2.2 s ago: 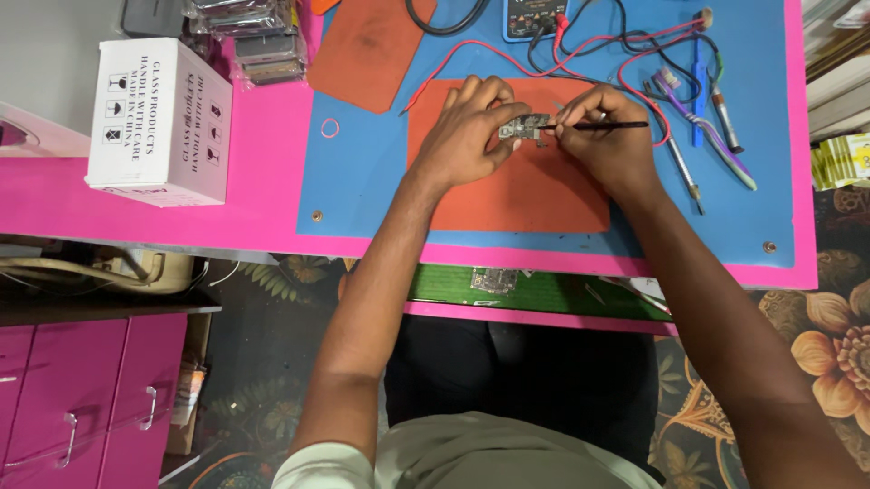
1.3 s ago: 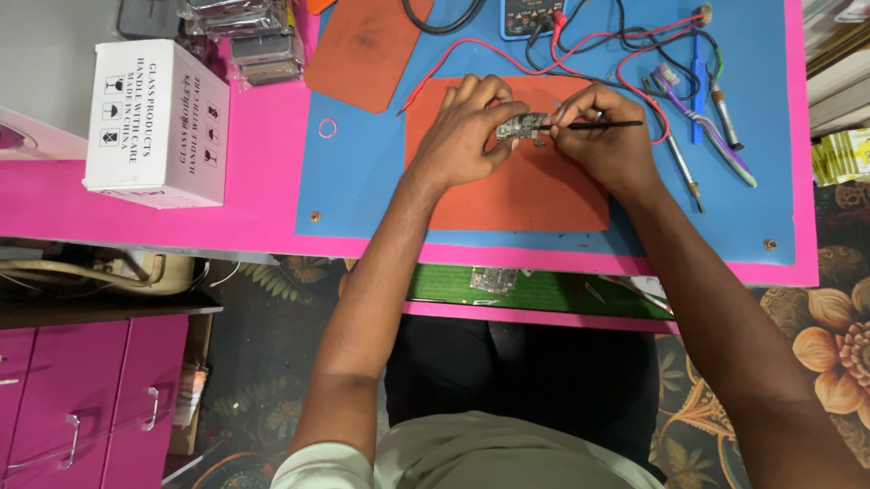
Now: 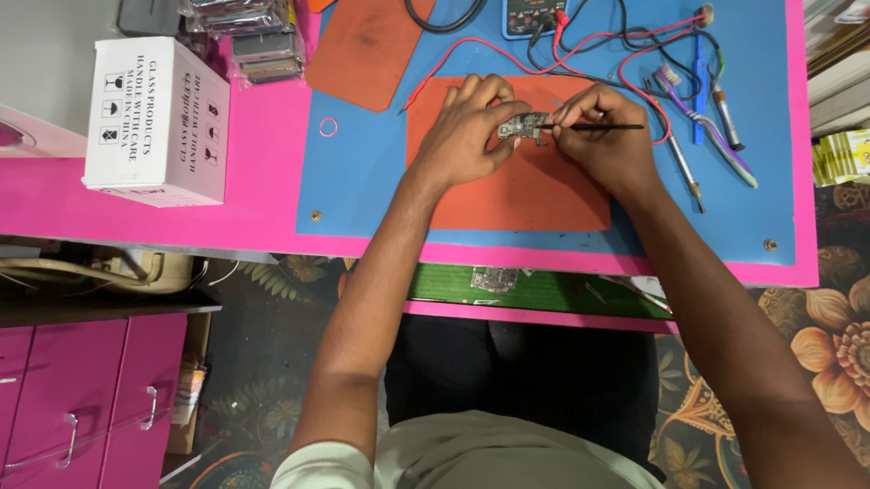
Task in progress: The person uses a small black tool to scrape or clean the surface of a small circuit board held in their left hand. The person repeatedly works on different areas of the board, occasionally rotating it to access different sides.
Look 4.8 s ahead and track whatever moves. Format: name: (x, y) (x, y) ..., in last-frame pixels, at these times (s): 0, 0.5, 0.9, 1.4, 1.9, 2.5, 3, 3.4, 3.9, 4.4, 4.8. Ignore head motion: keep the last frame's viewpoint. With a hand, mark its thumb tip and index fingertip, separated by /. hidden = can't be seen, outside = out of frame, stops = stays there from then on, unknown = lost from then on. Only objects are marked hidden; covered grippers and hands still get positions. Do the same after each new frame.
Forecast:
thin black scraping tool: (590, 126) (590, 128) (590, 127) (592, 126) (585, 133) (582, 137) (572, 142) (566, 148) (577, 136) stops
left hand: (504, 149)/(524, 116) (503, 149)/(525, 115) (505, 148)/(525, 115) (505, 149)/(526, 116) (515, 153)/(520, 118) (525, 157)/(523, 119) stops
right hand: (556, 130)/(569, 123) (556, 132)/(568, 124) (553, 132)/(568, 125) (558, 129)/(569, 120) (552, 135)/(563, 129) (545, 139)/(560, 132) (534, 141)/(551, 136) (536, 140)/(550, 136) stops

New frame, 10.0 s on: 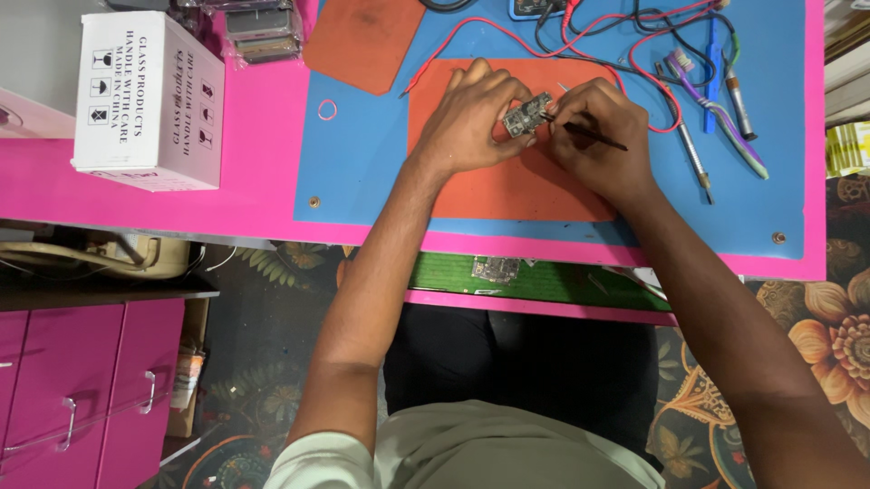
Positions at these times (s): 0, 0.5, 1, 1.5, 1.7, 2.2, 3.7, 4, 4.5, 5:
thin black scraping tool: (586, 132) (604, 112) (604, 110) (594, 118) (586, 126) (607, 108) (597, 104) (590, 111) (590, 113) (585, 118)
left hand: (528, 144)/(525, 109) (518, 137)/(526, 101) (519, 125)/(519, 109) (520, 126)/(522, 110) (519, 127)/(513, 124) (502, 120)/(498, 109) (518, 149)/(522, 116) stops
right hand: (552, 125)/(564, 122) (563, 111)/(583, 100) (565, 114)/(586, 103) (559, 127)/(578, 114) (553, 135)/(571, 126) (568, 110)/(584, 98) (560, 120)/(572, 101) (555, 126)/(565, 112) (552, 127)/(565, 114) (550, 131)/(560, 120)

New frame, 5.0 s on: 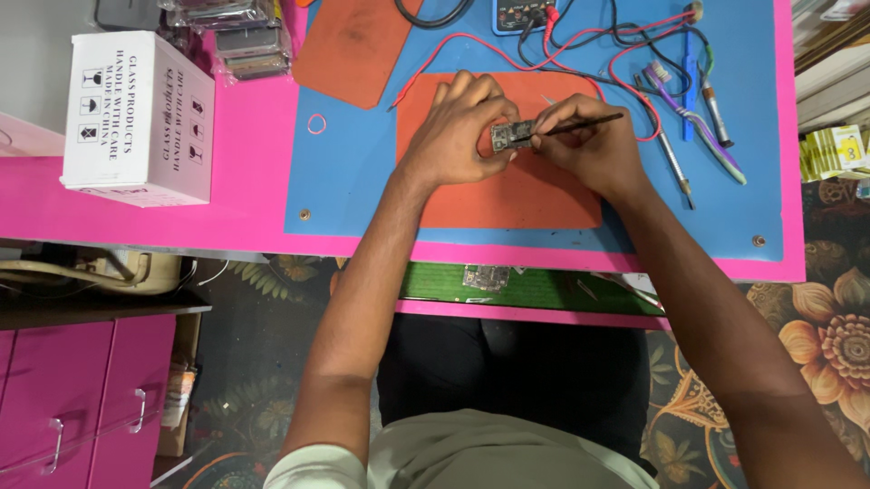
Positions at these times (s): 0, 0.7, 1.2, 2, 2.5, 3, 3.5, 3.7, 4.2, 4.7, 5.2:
left hand: (506, 161)/(508, 126) (507, 159)/(507, 125) (512, 162)/(495, 127) (504, 164)/(518, 111) (501, 166)/(509, 107) stops

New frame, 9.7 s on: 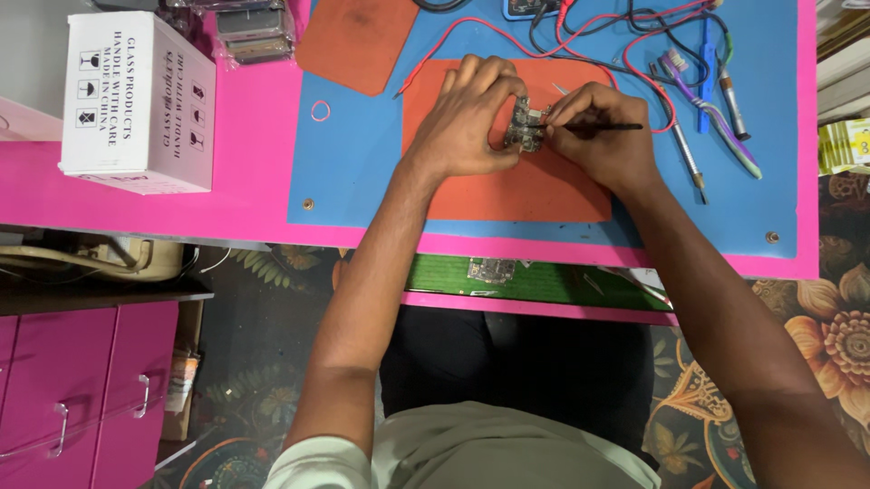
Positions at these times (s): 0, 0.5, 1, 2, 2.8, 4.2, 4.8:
left hand: (510, 155)/(518, 97) (508, 156)/(518, 98) (509, 158)/(517, 99) (503, 154)/(521, 95) (486, 121)/(514, 81) (511, 136)/(527, 107) (511, 135)/(527, 106)

